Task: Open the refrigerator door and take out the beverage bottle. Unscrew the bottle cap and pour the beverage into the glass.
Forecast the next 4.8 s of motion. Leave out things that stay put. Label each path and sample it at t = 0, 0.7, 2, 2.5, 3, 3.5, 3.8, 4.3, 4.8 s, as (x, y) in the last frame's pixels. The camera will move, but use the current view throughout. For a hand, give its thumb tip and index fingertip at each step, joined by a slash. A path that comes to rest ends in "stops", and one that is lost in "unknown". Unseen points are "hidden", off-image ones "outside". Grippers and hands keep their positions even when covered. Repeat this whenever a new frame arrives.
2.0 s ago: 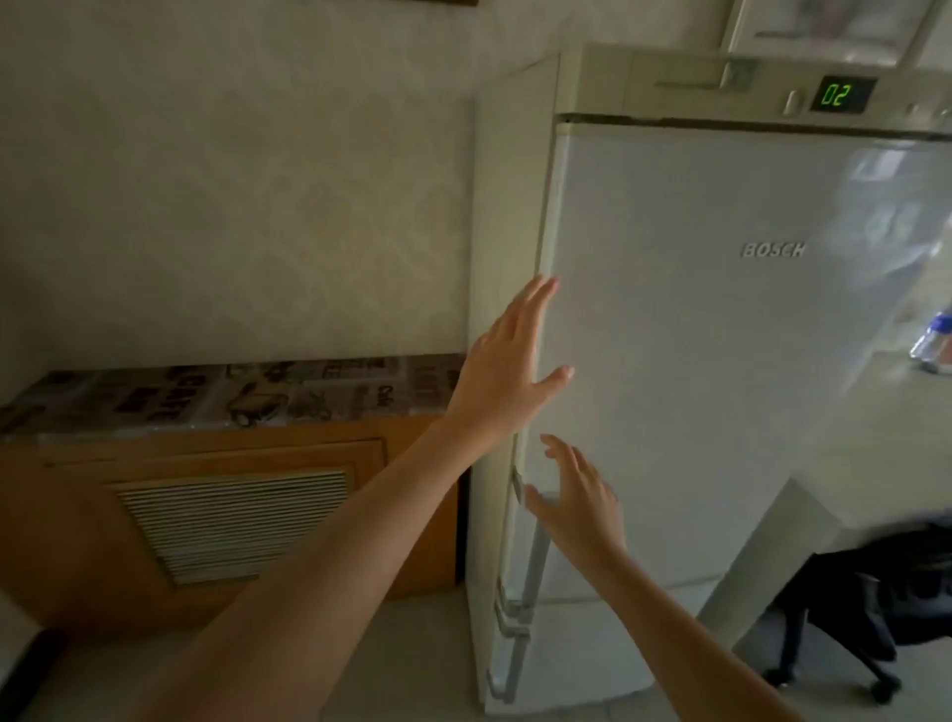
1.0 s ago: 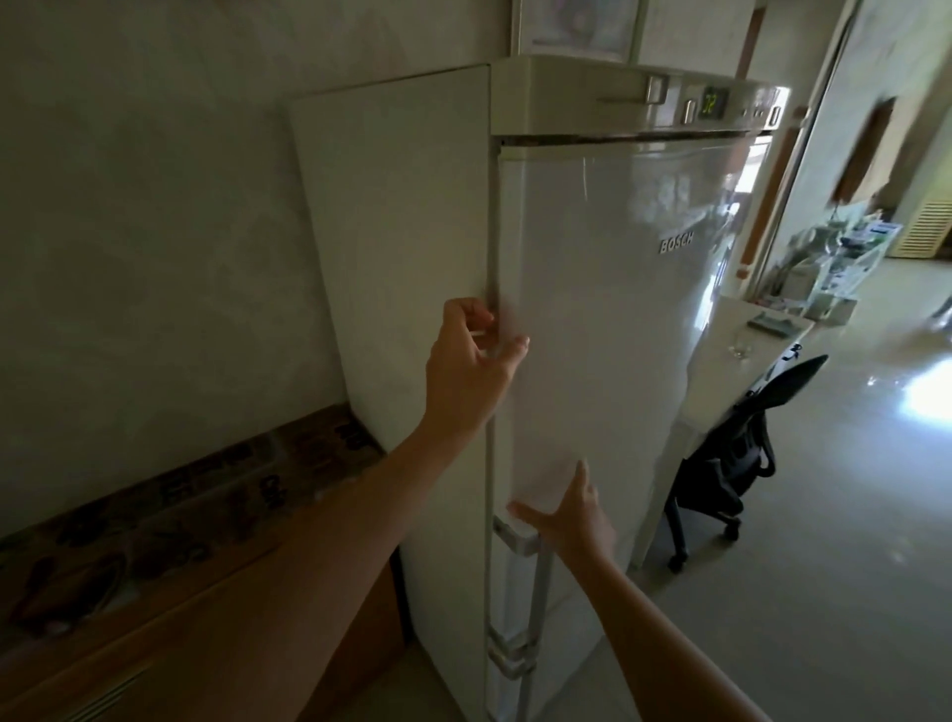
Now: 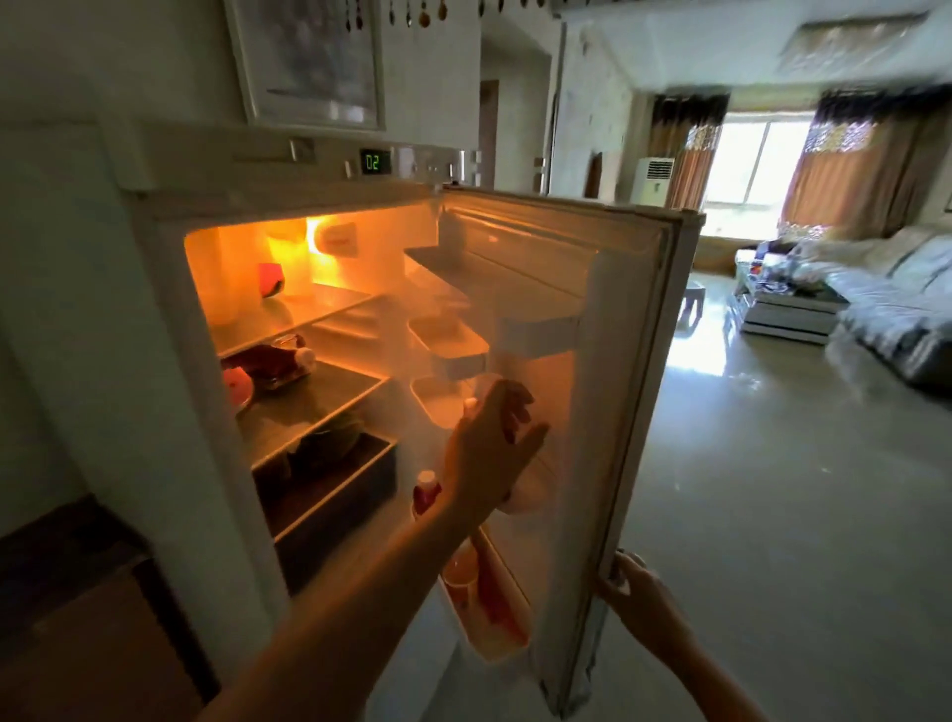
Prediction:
white refrigerator door: (543, 417) (543, 411) (469, 467) stops
clear bottle of dark red drink: (503, 454) (522, 453) (917, 490) (766, 384) (719, 324) (645, 303) (609, 296) (561, 298) (531, 296)
white bottle cap: (488, 387) (510, 398) outside (783, 334) (728, 290) (648, 276) (611, 273) (560, 276) (528, 271)
left hand: (547, 425)/(528, 398) (564, 457)/(503, 386) outside/(889, 399) (807, 383)/(750, 341) (746, 319)/(706, 297) (665, 294)/(636, 281) (625, 290)/(603, 277) (575, 287)/(555, 279) (542, 283)/(525, 278)
right hand: (578, 566)/(594, 572) (612, 544)/(625, 507) outside (880, 398)/(851, 379) (791, 315)/(773, 303) (687, 280)/(673, 275) (638, 276)/(625, 271) (571, 268)/(558, 266) (529, 270)/(521, 270)

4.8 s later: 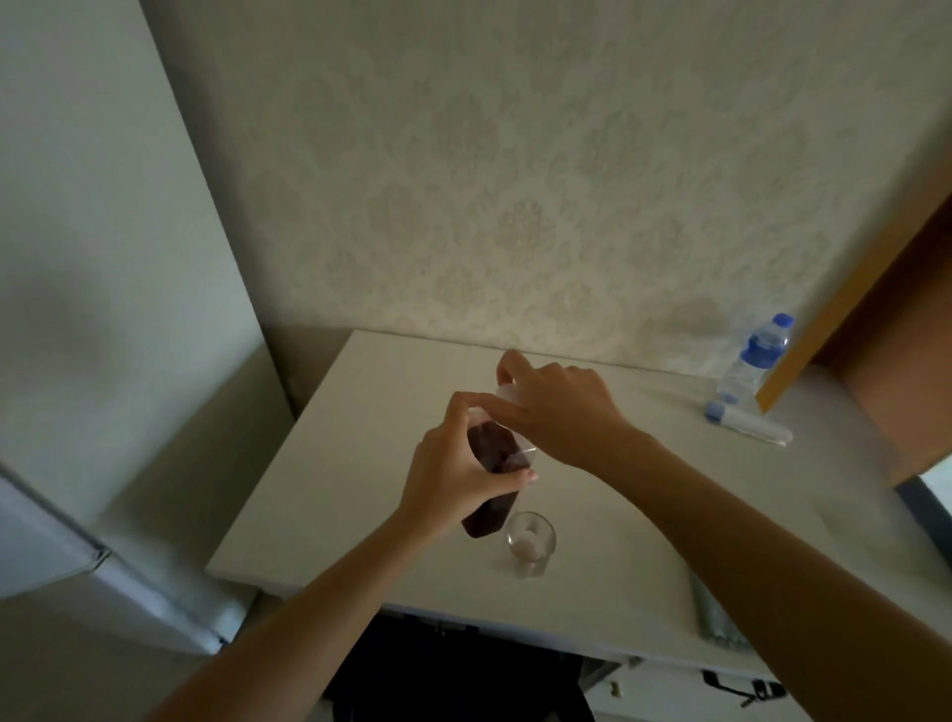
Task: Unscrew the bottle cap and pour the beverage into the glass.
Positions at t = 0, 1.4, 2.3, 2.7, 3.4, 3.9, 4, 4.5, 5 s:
clear bottle of dark red drink: (495, 469) (519, 438) (503, 435) (494, 467) (481, 519) (469, 511) (464, 493) (474, 407) (481, 386)
white bottle cap: (513, 397) (532, 373) (514, 374) (566, 405) (575, 544) stops
small drinking glass: (530, 542) (530, 542) (530, 542) (530, 542) (530, 542) (527, 528) (532, 500) (558, 399) (566, 396)
left hand: (542, 476)/(492, 409) (557, 450)/(521, 382) (537, 450)/(507, 380) (522, 485)/(493, 424) (503, 538)/(477, 479) (495, 531)/(470, 471) (491, 512)/(466, 453) (506, 425)/(482, 363) (501, 413)/(512, 356)
right hand: (477, 395)/(504, 377) (519, 380)/(492, 362) (501, 383)/(480, 356) (553, 413)/(565, 396) (557, 566)/(574, 504) (510, 557)/(531, 506) (514, 530)/(536, 478) (536, 427)/(557, 371) (541, 425)/(564, 365)

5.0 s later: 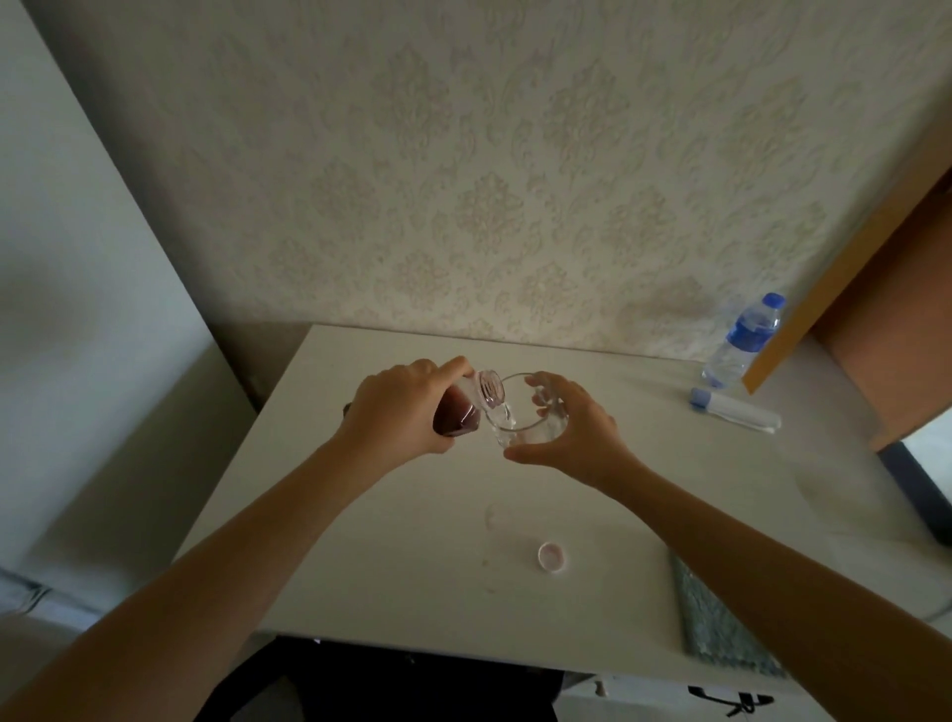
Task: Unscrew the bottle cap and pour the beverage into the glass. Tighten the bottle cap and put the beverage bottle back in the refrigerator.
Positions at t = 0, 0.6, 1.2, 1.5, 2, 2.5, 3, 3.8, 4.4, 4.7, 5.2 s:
clear bottle of dark red drink: (428, 408) (419, 404) (420, 400) (425, 405) (429, 435) (410, 492) (414, 517) (433, 510) (464, 383) (465, 396) (459, 415)
white bottle cap: (550, 557) (550, 557) (550, 557) (550, 557) (550, 557) (550, 557) (552, 546) (554, 528) (499, 284) (477, 308) (484, 335)
small drinking glass: (530, 412) (528, 420) (531, 423) (534, 426) (524, 420) (498, 503) (501, 520) stops
left hand: (453, 438)/(464, 371) (440, 427)/(478, 375) (444, 418)/(487, 368) (451, 427)/(488, 369) (465, 445)/(424, 380) (435, 508)/(407, 448) (437, 537)/(411, 477) (459, 530)/(433, 464) (512, 392)/(463, 312) (515, 403)/(467, 322) (512, 429)/(474, 338)
right hand: (498, 454)/(527, 376) (500, 463)/(526, 383) (504, 465)/(531, 388) (504, 466)/(533, 395) (496, 456)/(530, 394) (476, 538)/(501, 477) (479, 552)/(511, 492) (548, 542)/(545, 515) (490, 301)/(503, 288) (484, 327)/(473, 296) (495, 342)/(488, 321)

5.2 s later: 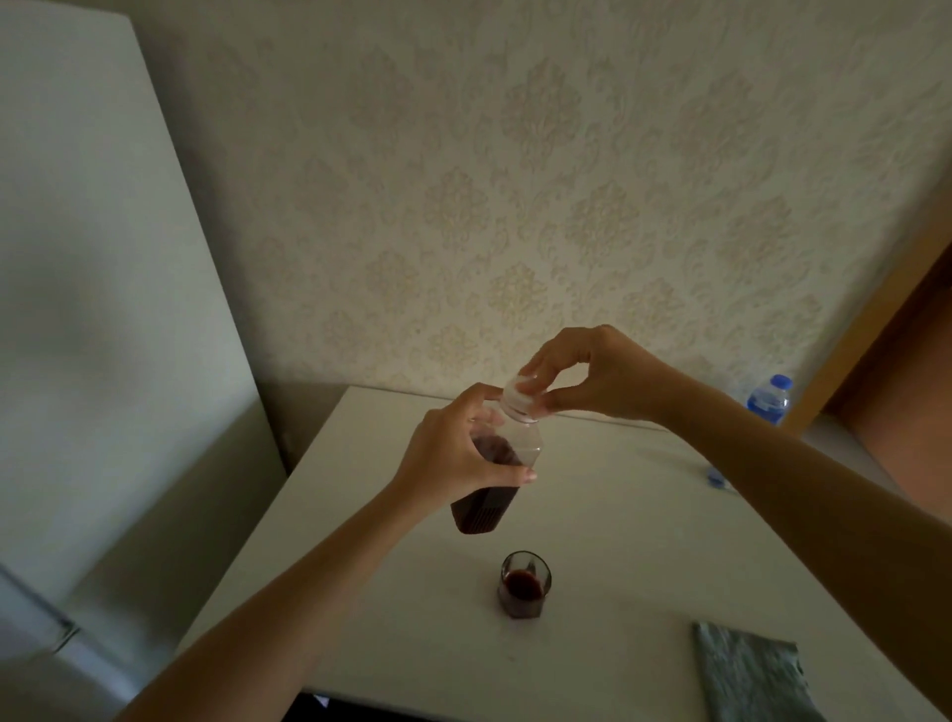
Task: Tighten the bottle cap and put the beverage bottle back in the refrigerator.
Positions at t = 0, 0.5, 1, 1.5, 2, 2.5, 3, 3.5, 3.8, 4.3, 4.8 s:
clear bottle of dark red drink: (495, 466) (509, 446) (516, 454) (513, 454) (492, 447) (376, 456) outside hidden hidden hidden hidden
white bottle cap: (522, 397) (528, 370) (535, 374) (536, 376) (508, 368) (372, 377) outside hidden hidden hidden hidden
left hand: (541, 480)/(510, 401) (551, 452)/(518, 376) (560, 456)/(525, 379) (564, 456)/(512, 383) (541, 442)/(479, 372) (421, 458)/(374, 384) outside unknown
right hand: (529, 405)/(524, 387) (529, 377)/(502, 360) (511, 356)/(532, 354) (518, 345)/(531, 351) (493, 346)/(517, 350) (442, 371)/(439, 373) (198, 571)/(197, 557) unknown

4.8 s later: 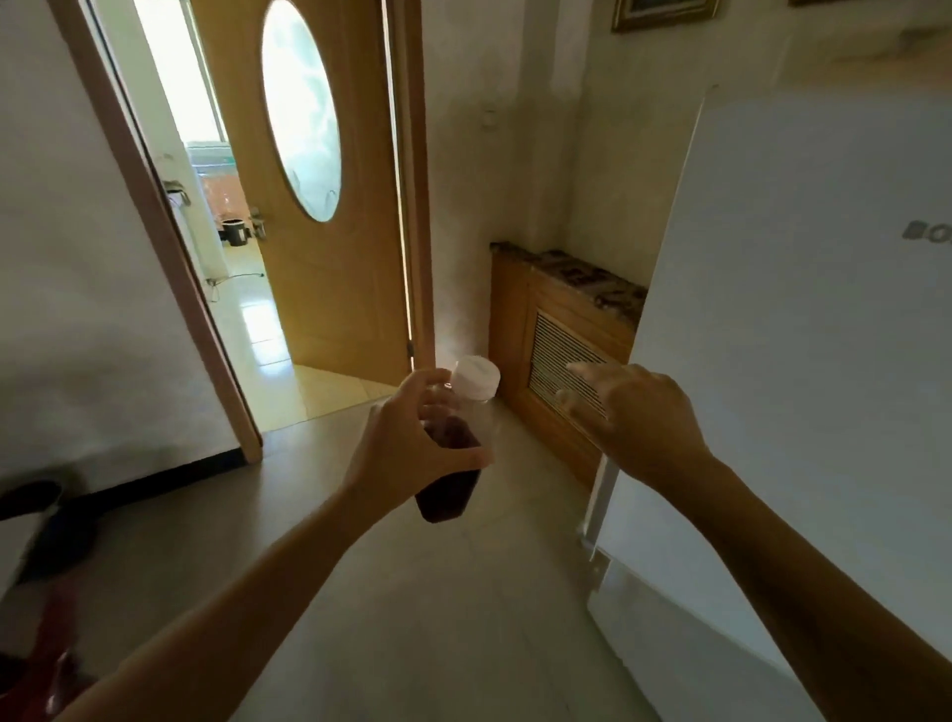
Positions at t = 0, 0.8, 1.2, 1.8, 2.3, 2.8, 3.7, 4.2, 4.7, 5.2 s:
white refrigerator door: (811, 387) (811, 387) (865, 393) (839, 457) (868, 505) (873, 526) (912, 453) outside outside outside
clear bottle of dark red drink: (455, 447) (548, 281) (602, 271) (657, 289) (707, 321) (697, 328) hidden hidden hidden hidden
white bottle cap: (474, 377) (572, 248) (635, 243) (700, 255) (766, 281) (740, 302) hidden hidden hidden hidden
left hand: (498, 452)/(456, 376) (559, 288)/(569, 251) (602, 280)/(634, 247) (650, 285)/(709, 265) (698, 318)/(763, 301) (692, 321)/(751, 309) (697, 199)/(717, 144) (732, 220)/(745, 161) (725, 230)/(744, 175) (676, 314)/(747, 340)
right hand: (559, 393)/(570, 362) (590, 274)/(612, 260) (650, 257)/(670, 212) (658, 258)/(685, 207) (653, 274)/(671, 209) (654, 274)/(672, 208) (621, 373)/(662, 363) (662, 370)/(661, 379) (667, 351)/(683, 355) (657, 372)/(701, 390)

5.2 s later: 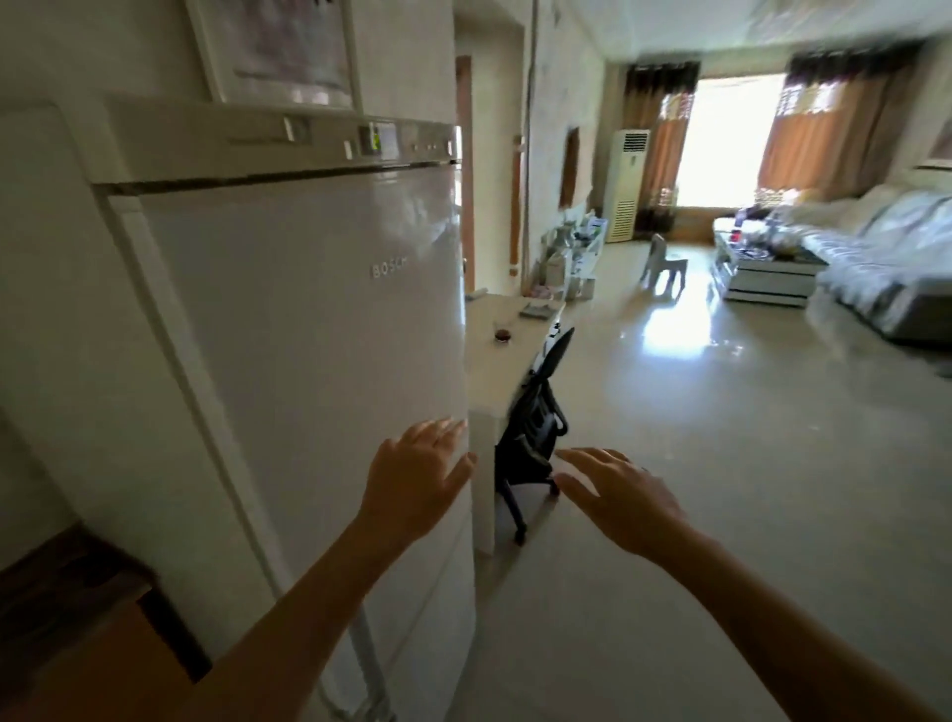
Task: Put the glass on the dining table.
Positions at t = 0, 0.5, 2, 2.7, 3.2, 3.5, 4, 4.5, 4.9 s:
small drinking glass: (503, 332) (503, 332) (503, 332) (503, 332) (498, 331) (498, 331) (517, 310) (588, 291) (709, 307)
left hand: (475, 453)/(465, 413) (696, 406)/(665, 382) (610, 281)/(586, 287) (544, 292)/(525, 297) (516, 306)/(500, 314) (515, 309)/(501, 318) (543, 301)/(530, 311) (635, 288)/(629, 302) (757, 296)/(771, 313)
right hand: (556, 472)/(551, 441) (799, 414)/(780, 394) (645, 261)/(632, 257) (537, 287)/(522, 282) (508, 323)/(489, 321) (510, 324)/(492, 323) (534, 302)/(511, 301) (602, 284)/(589, 281) (712, 296)/(726, 296)

